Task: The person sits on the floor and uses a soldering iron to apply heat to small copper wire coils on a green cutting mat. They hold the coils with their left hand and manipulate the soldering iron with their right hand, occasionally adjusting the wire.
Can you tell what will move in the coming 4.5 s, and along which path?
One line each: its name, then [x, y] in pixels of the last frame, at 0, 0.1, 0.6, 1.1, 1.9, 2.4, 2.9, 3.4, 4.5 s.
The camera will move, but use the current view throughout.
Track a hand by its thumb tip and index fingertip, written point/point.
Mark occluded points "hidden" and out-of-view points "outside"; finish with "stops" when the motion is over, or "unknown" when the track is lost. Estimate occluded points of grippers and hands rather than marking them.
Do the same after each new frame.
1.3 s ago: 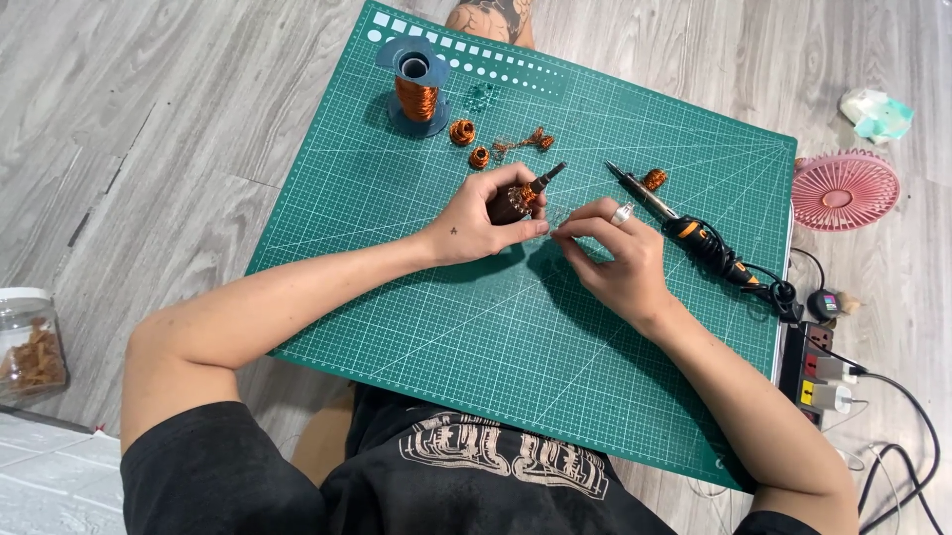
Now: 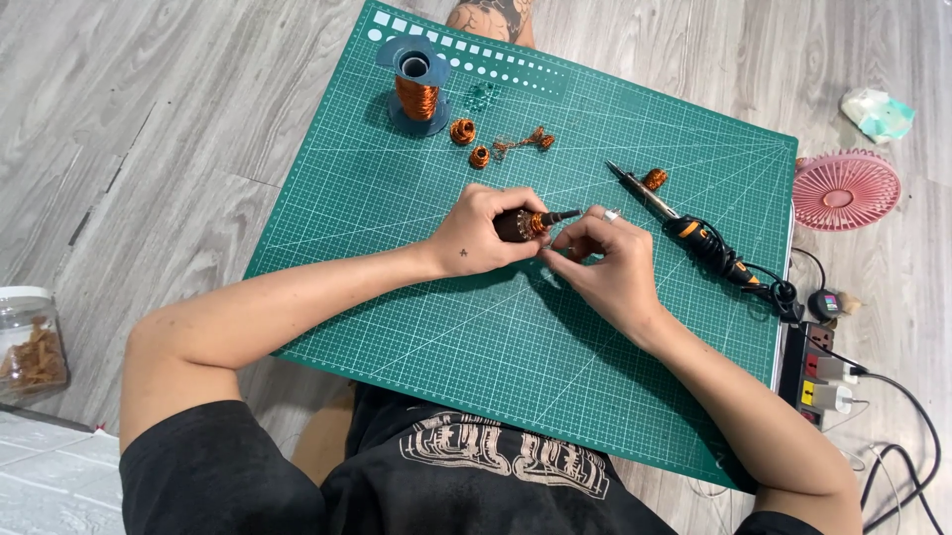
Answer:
motor armature with copper windings: [525, 224] [525, 225] [518, 199] [505, 191] [518, 213] [514, 209] [476, 154] [479, 170] [509, 214]
thin copper wire strand: [543, 248] [543, 248] [541, 236] [553, 217] [557, 231] [568, 212] [568, 186] [550, 199] [552, 244]
left hand: [545, 239]/[544, 226] [545, 240]/[544, 225] [542, 217]/[538, 206] [528, 211]/[539, 187] [548, 233]/[546, 209] [549, 225]/[547, 205] [498, 158]/[501, 164] [527, 203]/[498, 179] [533, 246]/[521, 227]
right hand: [540, 247]/[558, 248] [544, 250]/[558, 249] [560, 235]/[550, 241] [577, 212]/[574, 208] [562, 232]/[565, 214] [590, 215]/[584, 193] [623, 208]/[606, 181] [588, 222]/[569, 191] [573, 218]/[566, 215]

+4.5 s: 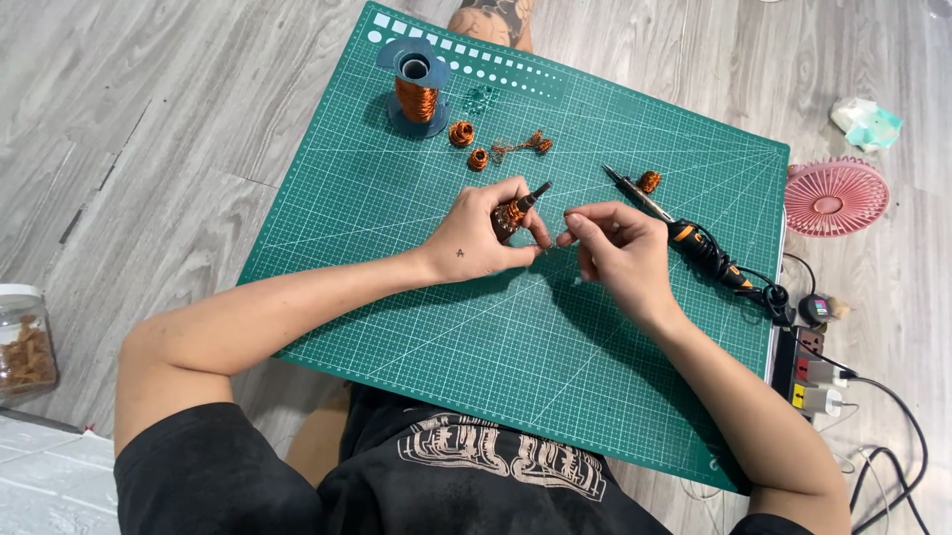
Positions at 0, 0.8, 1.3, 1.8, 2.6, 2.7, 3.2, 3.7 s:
motor armature with copper windings: [510, 215] [502, 200] [502, 202] [504, 207] [516, 222] [515, 221] [507, 211] [483, 173]
thin copper wire strand: [553, 245] [546, 234] [555, 228] [558, 231] [561, 240] [562, 237] [569, 221] [593, 203]
left hand: [534, 247]/[522, 229] [517, 231]/[515, 217] [535, 235]/[515, 214] [544, 228]/[531, 216] [541, 260]/[553, 232] [539, 258]/[551, 233] [545, 230]/[540, 227] [516, 179]/[513, 181]
right hand: [574, 219]/[567, 216] [567, 235]/[559, 225] [578, 227]/[565, 218] [575, 231]/[573, 216] [576, 225]/[574, 220] [581, 221]/[576, 216] [589, 216]/[584, 214] [610, 201]/[608, 199]

